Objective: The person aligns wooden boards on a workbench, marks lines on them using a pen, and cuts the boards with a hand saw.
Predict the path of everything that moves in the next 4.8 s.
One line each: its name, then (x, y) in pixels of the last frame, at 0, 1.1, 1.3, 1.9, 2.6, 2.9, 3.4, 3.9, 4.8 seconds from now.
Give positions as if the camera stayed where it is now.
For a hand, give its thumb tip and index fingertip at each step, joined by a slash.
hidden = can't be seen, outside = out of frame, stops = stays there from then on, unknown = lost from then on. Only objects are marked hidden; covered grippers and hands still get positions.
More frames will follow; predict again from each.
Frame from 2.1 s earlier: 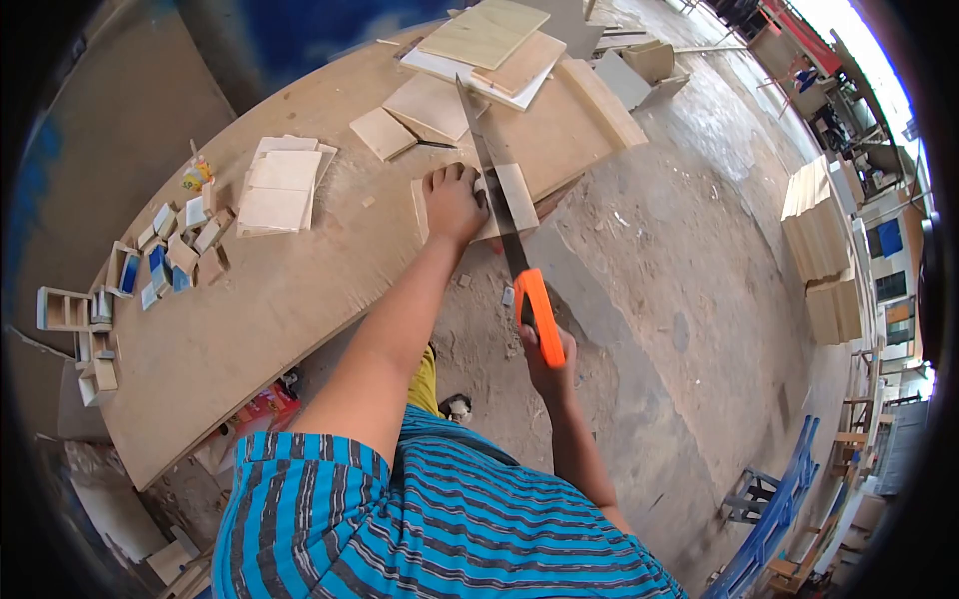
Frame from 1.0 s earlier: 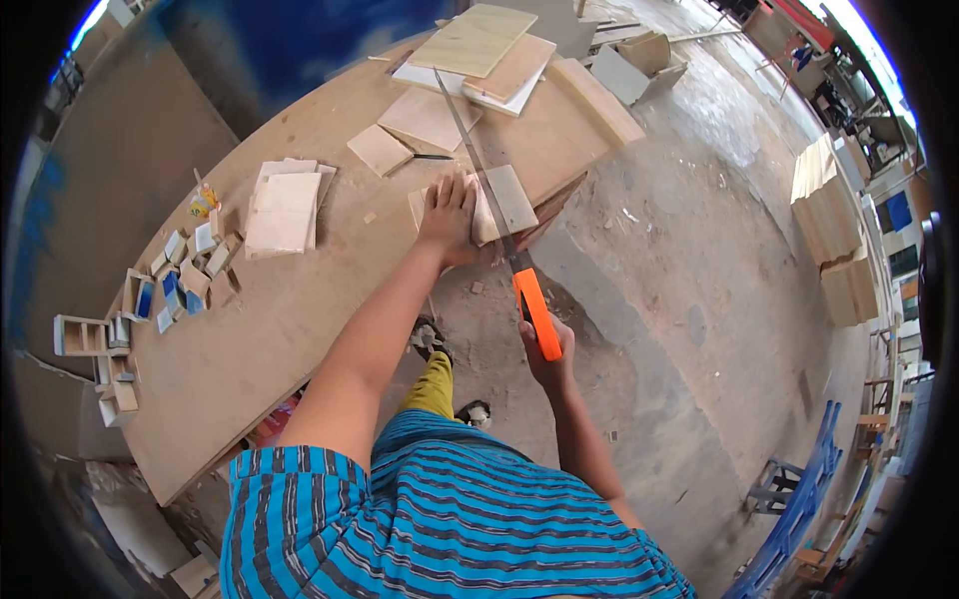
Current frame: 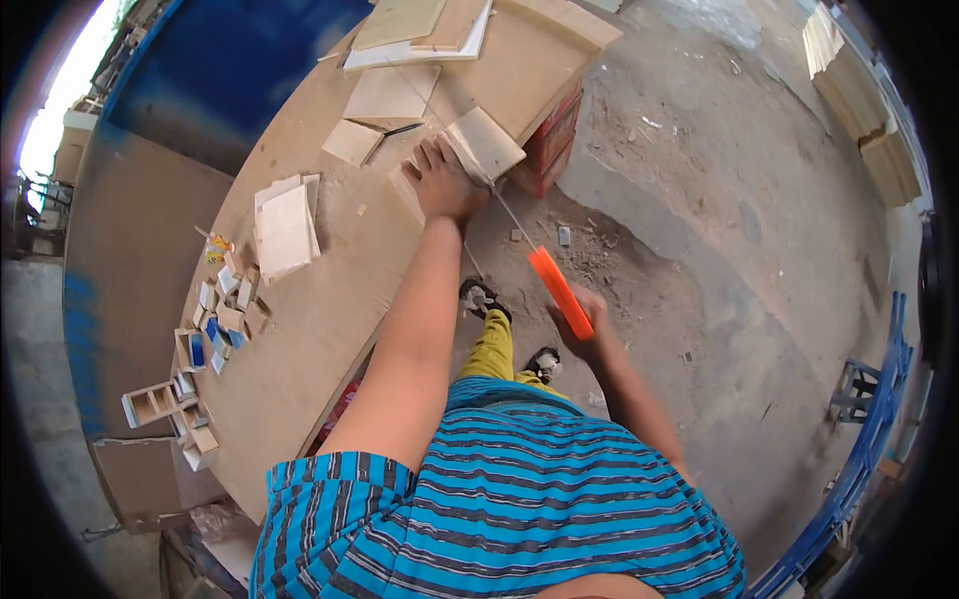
hand saw with orange handle: (518, 225) (556, 268) (557, 267) (553, 257) (527, 219) (507, 187) (493, 172) (504, 184) (520, 260)
wooden board with marked lines: (465, 162) (460, 159) (462, 159) (463, 156) (464, 154) (457, 152) (458, 150) (461, 147) (441, 177)
left hand: (485, 181)/(435, 137) (481, 188)/(435, 132) (483, 190)/(435, 131) (487, 185)/(436, 129) (477, 170)/(435, 127) (479, 179)/(435, 128) (483, 179)/(436, 126) (488, 182)/(437, 124) (455, 212)/(417, 158)
right hand: (550, 308)/(560, 307) (592, 376)/(599, 383) (600, 374)/(609, 381) (597, 355)/(611, 362) (572, 317)/(588, 324) (556, 280)/(567, 284) (535, 259)/(551, 263) (543, 270)/(559, 273) (583, 373)/(595, 371)

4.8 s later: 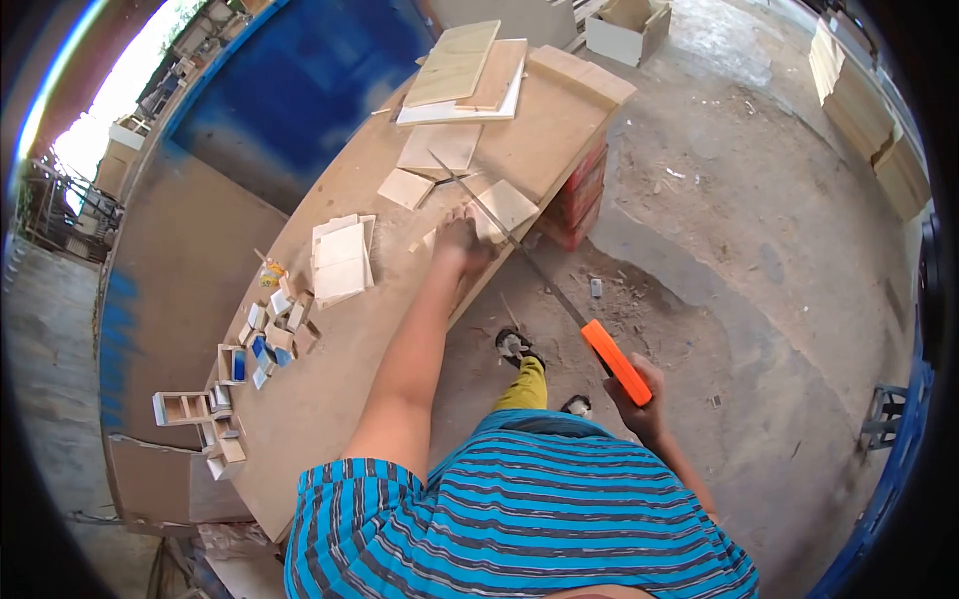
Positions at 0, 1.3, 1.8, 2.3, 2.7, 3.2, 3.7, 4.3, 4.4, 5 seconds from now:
hand saw with orange handle: (551, 286) (669, 268) (646, 266) (594, 296) (564, 315) (541, 318) (531, 300) (538, 315) (533, 312) (518, 282)
wooden board with marked lines: (484, 222) (471, 231) (447, 229) (479, 239) (487, 224) (492, 220) stops
left hand: (495, 252)/(463, 205) (444, 222)/(445, 208) (435, 244)/(436, 237) (450, 255)/(440, 234) (464, 235)/(447, 211) (476, 232)/(456, 209) (482, 231)/(459, 206) stops
right hand: (606, 384)/(618, 383) (682, 382)/(689, 386) (673, 380)/(680, 383) (636, 398)/(644, 404) (601, 411)/(610, 410) (576, 430)/(595, 422) (562, 416)/(575, 411) (558, 404)/(566, 405) (559, 403)/(566, 406) (547, 370)/(560, 381)

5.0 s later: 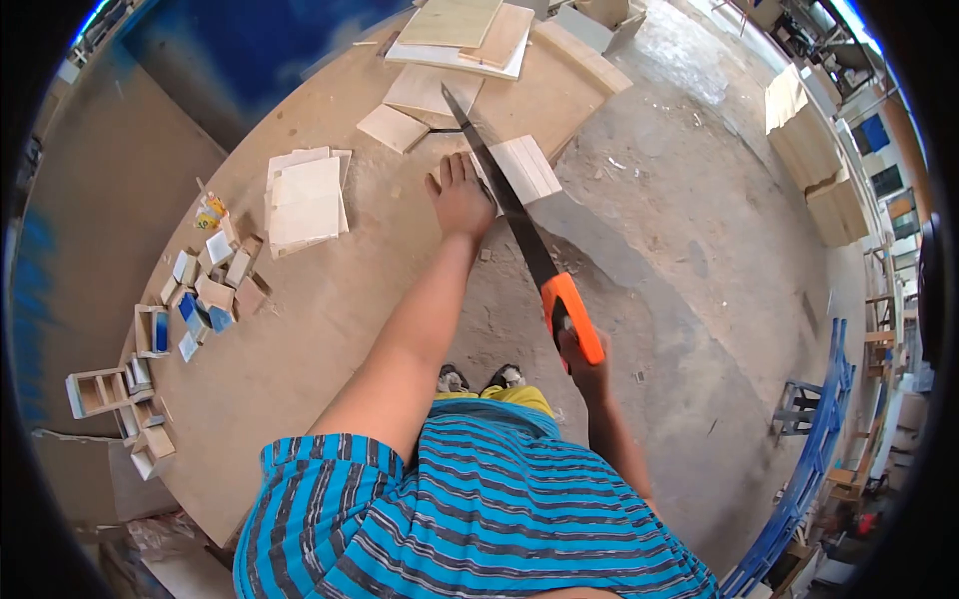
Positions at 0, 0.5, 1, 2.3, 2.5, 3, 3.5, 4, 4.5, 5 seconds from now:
hand saw with orange handle: (530, 243) (527, 254) (526, 257) (532, 262) (516, 233) (518, 210) (516, 198) (551, 287) (529, 236) (526, 213)
left hand: (477, 184)/(461, 154) (476, 182)/(461, 155) (473, 180)/(458, 154) (466, 172)/(458, 162) (467, 172)/(457, 162) (471, 175)/(459, 161) (467, 176)/(452, 164) (465, 172)/(454, 165) (473, 176)/(455, 159) (474, 185)/(455, 176)
right hand: (558, 334)/(568, 345) (552, 351)/(560, 357) (544, 349)/(557, 357) (556, 348)/(567, 349) (538, 330)/(546, 330) (543, 311)/(546, 305) (532, 291)/(536, 288) (591, 398)/(600, 395) (553, 344)/(557, 342) (548, 306)/(551, 306)

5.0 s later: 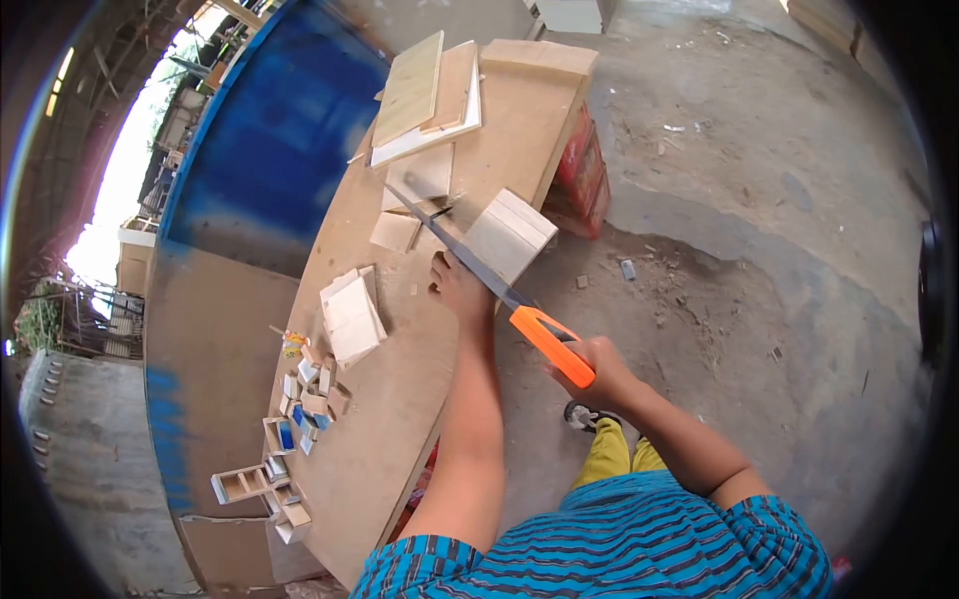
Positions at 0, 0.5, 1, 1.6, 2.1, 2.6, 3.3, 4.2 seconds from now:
hand saw with orange handle: (494, 283) (539, 324) (525, 317) (529, 293) (515, 316) (551, 282) (629, 188) (597, 168)
wooden board with marked lines: (494, 247) (494, 248) (499, 249) (490, 239) (487, 257) (490, 257) (472, 249) (484, 244)
black pen: (441, 211) (441, 211) (441, 211) (441, 211) (441, 211) (441, 211) (441, 211) (416, 151)
left hand: (473, 257)/(455, 255) (474, 258)/(452, 256) (476, 261)/(454, 255) (454, 260)/(443, 254) (466, 279)/(441, 271) (457, 276)/(443, 266) (459, 257)/(425, 261) (410, 160)/(413, 157)
right hand: (547, 370)/(555, 366) (593, 423)/(599, 417) (577, 413)/(581, 405) (586, 387)/(597, 384) (593, 414)/(595, 404) (642, 387)/(662, 385) (742, 261)/(762, 262) (687, 266)/(698, 277)

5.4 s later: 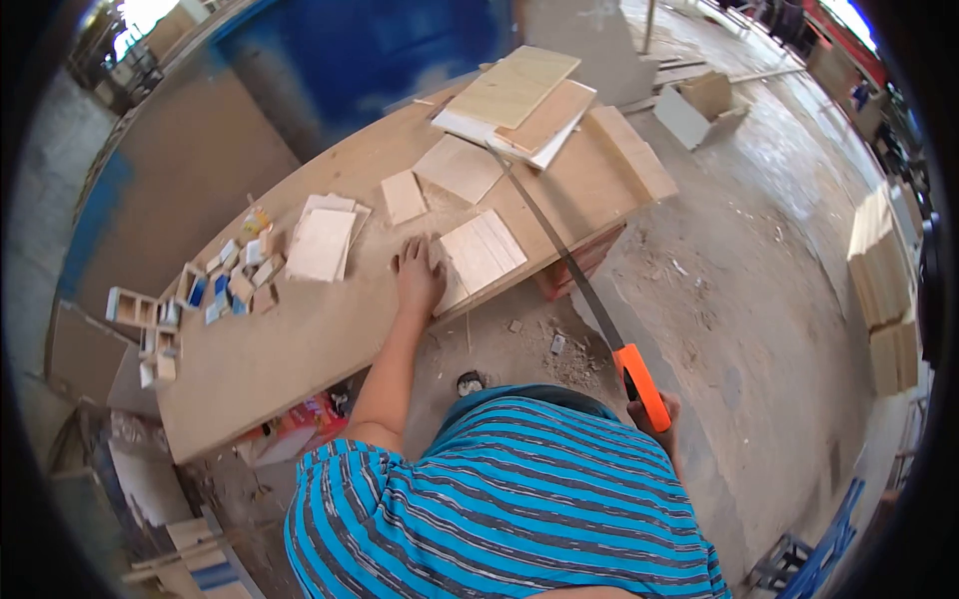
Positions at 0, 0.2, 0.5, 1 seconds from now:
hand saw with orange handle: (590, 297) (575, 301) (586, 323) (552, 353)
left hand: (442, 263)/(424, 235) (466, 282)/(432, 246) (508, 324)/(493, 271) (429, 263)/(414, 244)
right hand: (624, 406)/(639, 411) (634, 408)/(648, 407) (645, 418)/(654, 414) (585, 445)/(596, 442)

